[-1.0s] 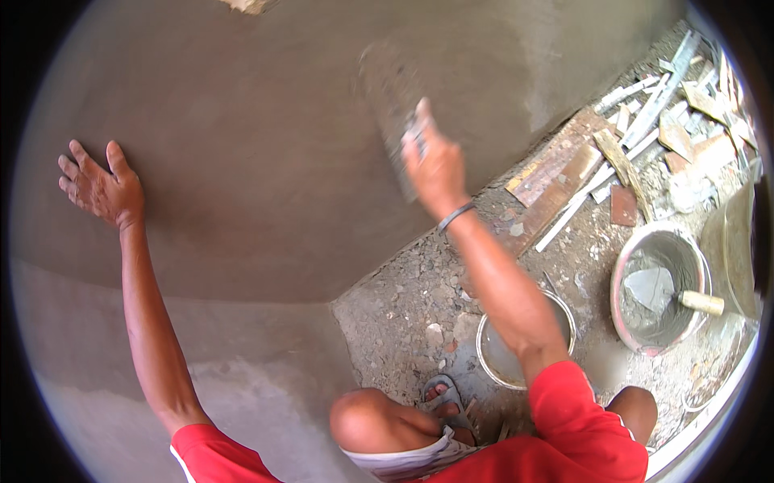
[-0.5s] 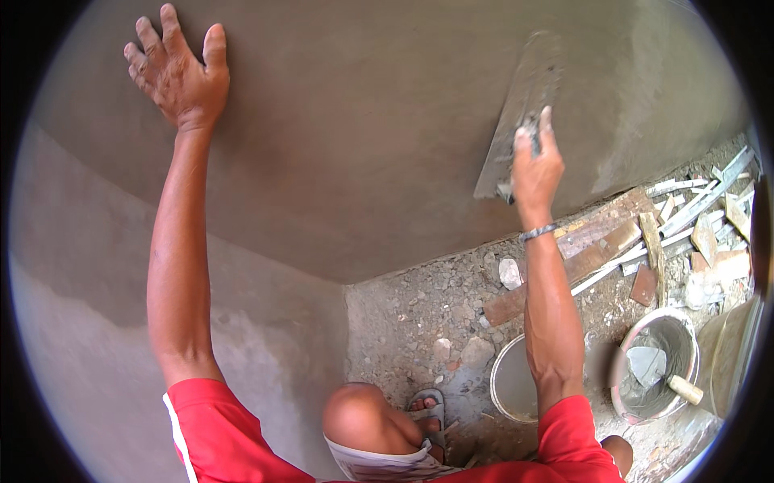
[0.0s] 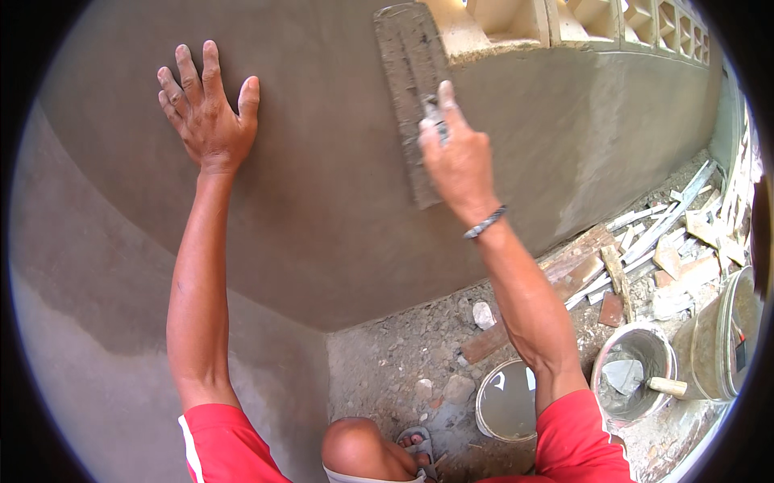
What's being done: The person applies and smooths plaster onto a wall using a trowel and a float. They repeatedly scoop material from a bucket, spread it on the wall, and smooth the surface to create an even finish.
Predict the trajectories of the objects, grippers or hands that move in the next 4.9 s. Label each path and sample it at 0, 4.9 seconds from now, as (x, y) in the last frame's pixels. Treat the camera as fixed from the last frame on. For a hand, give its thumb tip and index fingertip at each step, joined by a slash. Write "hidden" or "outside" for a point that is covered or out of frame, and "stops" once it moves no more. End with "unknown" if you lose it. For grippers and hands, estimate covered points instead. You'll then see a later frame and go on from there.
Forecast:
long steel finishing trowel: (414, 103) (634, 389)

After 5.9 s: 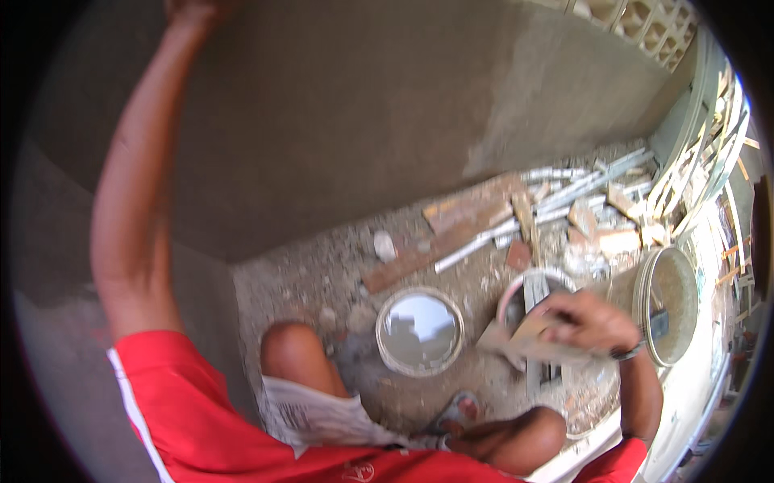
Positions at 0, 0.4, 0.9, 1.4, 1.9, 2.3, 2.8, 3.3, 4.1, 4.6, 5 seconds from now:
rectangular float with wooden block handle: (532, 341) (482, 321) (441, 303) (458, 298) hidden hidden hidden hidden hidden hidden hidden
right hand: (553, 340)/(545, 319) (417, 317)/(417, 311) (434, 310)/(429, 301) (453, 302)/(443, 283) unknown

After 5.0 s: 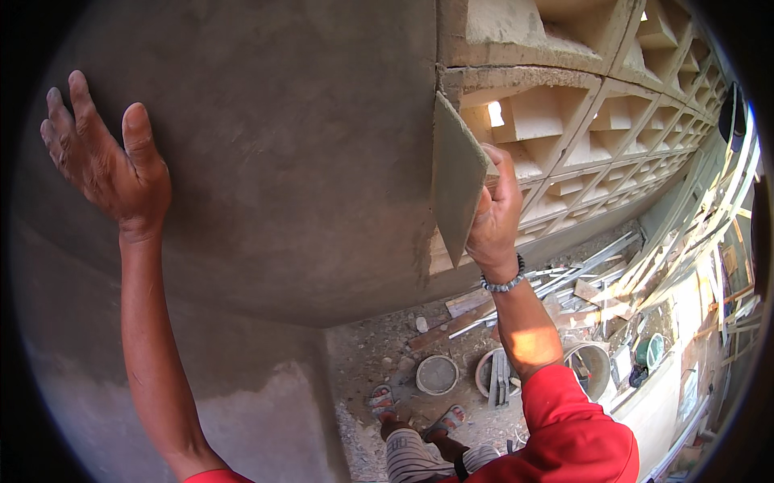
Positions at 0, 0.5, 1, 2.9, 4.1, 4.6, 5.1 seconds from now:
rectangular float with wooden block handle: (458, 175) (453, 195) (444, 242) (441, 240) (449, 376) (446, 387) (449, 386)
right hand: (469, 188)/(468, 148) (465, 208)/(463, 170) (448, 256)/(453, 227) (443, 253)/(449, 220) (456, 380)/(462, 365) (442, 381)/(445, 383) (452, 387)/(453, 380)

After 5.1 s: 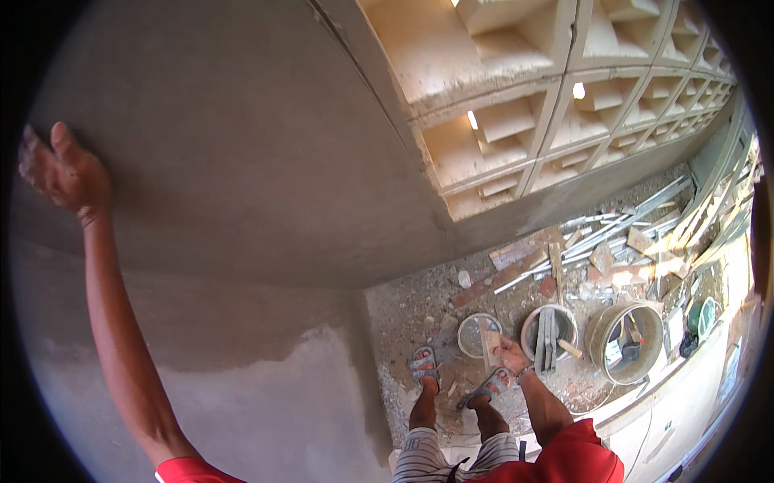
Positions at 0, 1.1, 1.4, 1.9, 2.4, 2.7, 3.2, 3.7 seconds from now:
rectangular float with wooden block handle: (490, 345) (280, 144) (308, 32) (450, 7) (414, 7) (413, 38) (445, 170) (284, 161)
right hand: (493, 348)/(494, 338) (329, 168)/(314, 103) (345, 99)/(344, 24) (471, 29)/outside (418, 19)/outside (423, 58)/outside (448, 189)/(473, 124) (335, 179)/(315, 117)

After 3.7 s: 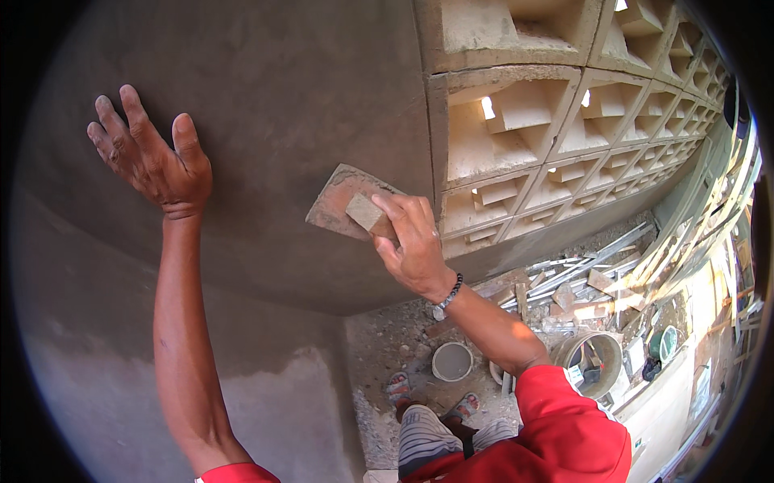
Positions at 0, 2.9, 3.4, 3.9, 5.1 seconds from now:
rectangular float with wooden block handle: (358, 206) (457, 175) (449, 213) (445, 247) (364, 223)
right hand: (388, 224)/(390, 183) (462, 193)/(472, 151) (454, 225)/(466, 185) (451, 257)/(454, 232) (380, 249)/(379, 213)

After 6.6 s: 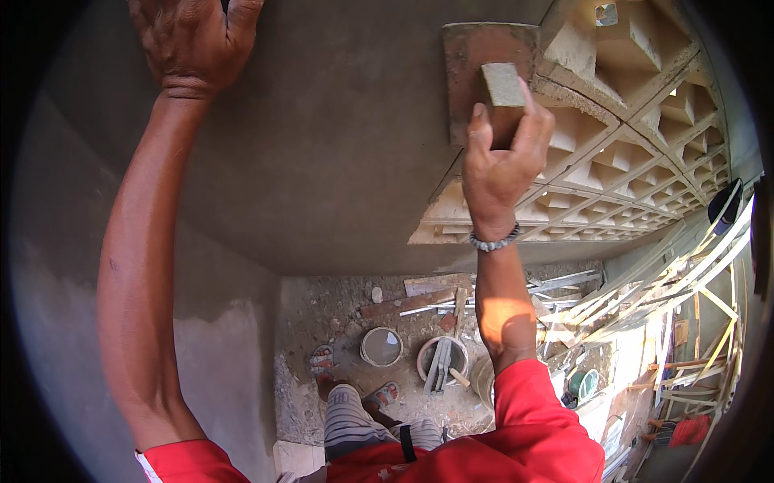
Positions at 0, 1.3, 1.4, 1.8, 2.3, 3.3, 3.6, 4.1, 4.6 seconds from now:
rectangular float with wooden block handle: (492, 82) (389, 180) (423, 136) (389, 185) (388, 200) (535, 106) (533, 99) (507, 126) (461, 217)
right hand: (477, 112)/(518, 77) (385, 208)/(419, 167) (407, 178)/(456, 137) (400, 212)/(422, 168) (398, 229)/(406, 192) (552, 131)/(559, 89) (553, 115)/(558, 76) (509, 144)/(538, 108) (464, 234)/(485, 201)

